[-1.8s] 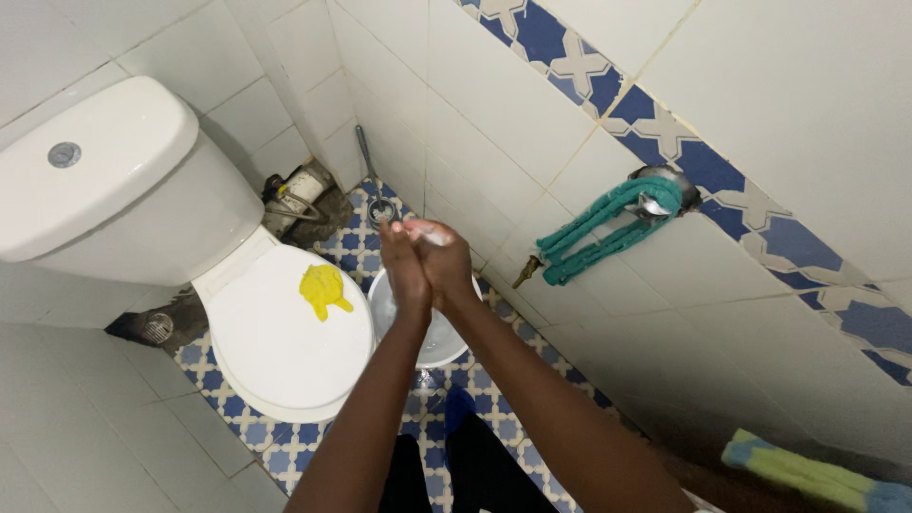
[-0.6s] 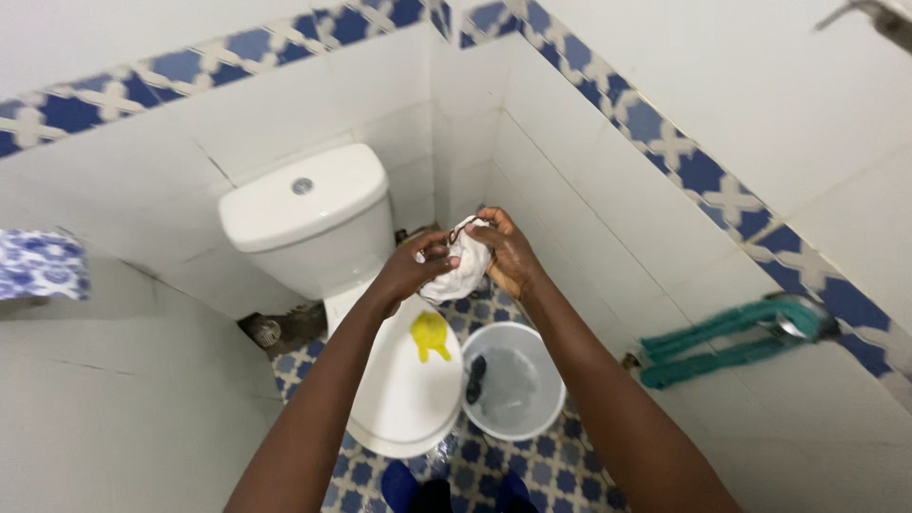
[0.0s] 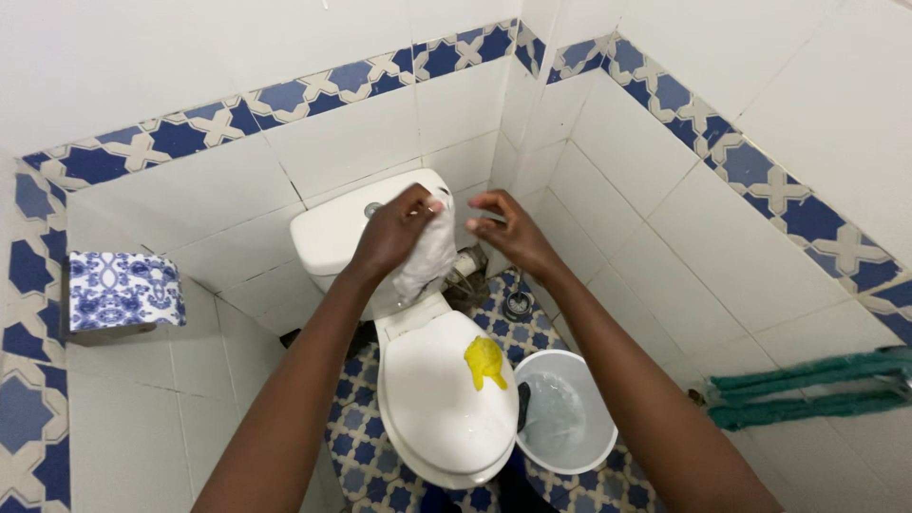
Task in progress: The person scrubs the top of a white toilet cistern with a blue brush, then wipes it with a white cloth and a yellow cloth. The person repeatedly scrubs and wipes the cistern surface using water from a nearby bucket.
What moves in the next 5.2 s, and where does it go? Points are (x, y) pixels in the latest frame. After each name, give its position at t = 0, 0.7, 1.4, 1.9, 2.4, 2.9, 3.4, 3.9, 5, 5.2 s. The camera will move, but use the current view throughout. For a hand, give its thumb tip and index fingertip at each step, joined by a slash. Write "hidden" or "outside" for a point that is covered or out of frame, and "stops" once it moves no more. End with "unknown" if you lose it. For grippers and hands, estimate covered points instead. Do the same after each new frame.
white cloth with dark trim: (429, 254) (468, 239) (447, 204) (462, 199) (438, 199) (372, 235) (453, 224) (394, 234) (471, 212) (442, 237)
left hand: (435, 203)/(423, 211) (452, 228)/(440, 236) (421, 213)/(425, 195) (407, 210)/(408, 191) (363, 218)/(359, 209) (342, 222)/(335, 216) (355, 237)/(346, 229) (362, 231)/(351, 221) (374, 232)/(359, 220) (372, 237)/(358, 224)
right hand: (466, 227)/(474, 205) (485, 222)/(482, 215) (442, 203)/(438, 183) (466, 168)/(480, 190) (403, 182)/(436, 173) (341, 238)/(342, 210) (448, 255)/(426, 244) (381, 267)/(360, 252) (475, 190)/(499, 196) (451, 225)/(478, 233)

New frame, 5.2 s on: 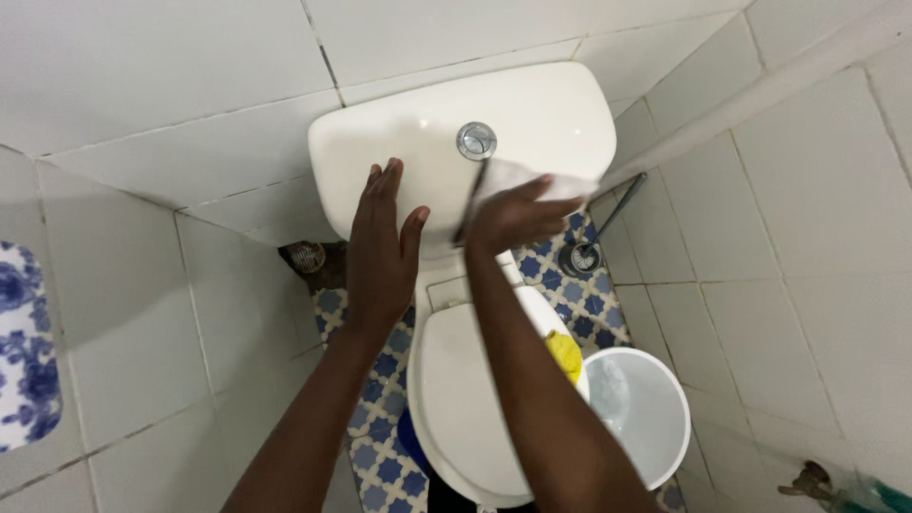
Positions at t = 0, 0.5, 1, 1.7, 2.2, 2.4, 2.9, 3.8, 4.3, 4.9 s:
white cloth with dark trim: (520, 190) (438, 266) (516, 207) (557, 158) (574, 104) (497, 122) (364, 176) (390, 193) (560, 137) (606, 92)
left hand: (423, 208)/(396, 162) (368, 199)/(372, 185) (497, 167)/(490, 166) (477, 132)/(487, 80) (399, 156)/(388, 113) (354, 160)/(330, 115) (300, 212)/(273, 179) (300, 215)/(270, 183) (413, 165)/(397, 131) (568, 146)/(554, 109)
right hand: (546, 179)/(580, 202) (483, 225)/(457, 211) (547, 178)/(538, 138) (546, 228)/(529, 181) (524, 105)/(558, 63) (423, 119)/(479, 79) (336, 248)/(325, 205) (409, 241)/(360, 237) (535, 200)/(518, 153) (602, 91)/(621, 72)

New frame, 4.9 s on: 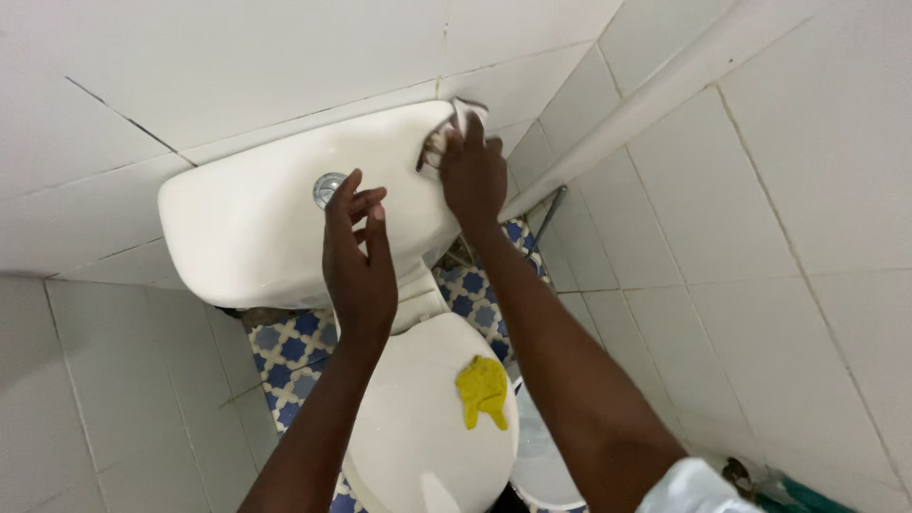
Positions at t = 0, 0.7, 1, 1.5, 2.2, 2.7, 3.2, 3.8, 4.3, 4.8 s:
white cloth with dark trim: (453, 135) (332, 276) (379, 308) (559, 386) (580, 442) (577, 423) stops
yellow cloth: (483, 389) (483, 389) (483, 389) (483, 389) (483, 389) (483, 389) (506, 401) (588, 414) (522, 392) (559, 398)
left hand: (375, 209)/(356, 175) (261, 278)/(230, 237) (306, 287)/(291, 256) (537, 401)/(539, 355) (519, 486)/(518, 471) (478, 420)/(451, 404) (510, 409)/(495, 401) (556, 423)/(548, 412) (545, 418)/(538, 410) (551, 422)/(543, 415)
right hand: (451, 134)/(472, 112) (325, 266)/(336, 258) (466, 308)/(374, 280) (595, 434)/(602, 380) (596, 466)/(600, 445) (615, 447)/(598, 434) (569, 427)/(556, 418) (601, 410)/(592, 398) (526, 390)/(523, 383) (566, 397)/(560, 390)

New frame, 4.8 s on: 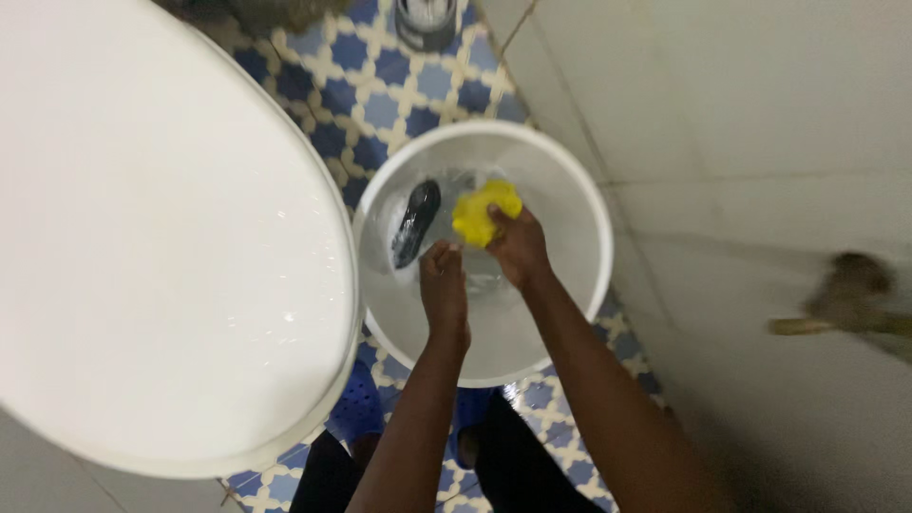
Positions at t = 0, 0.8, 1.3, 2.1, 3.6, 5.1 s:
yellow cloth: (484, 211) (151, 52) outside outside (62, 51) outside
left hand: (452, 247)/(449, 240) outside unknown
right hand: (493, 206)/(490, 199) outside outside outside outside unknown

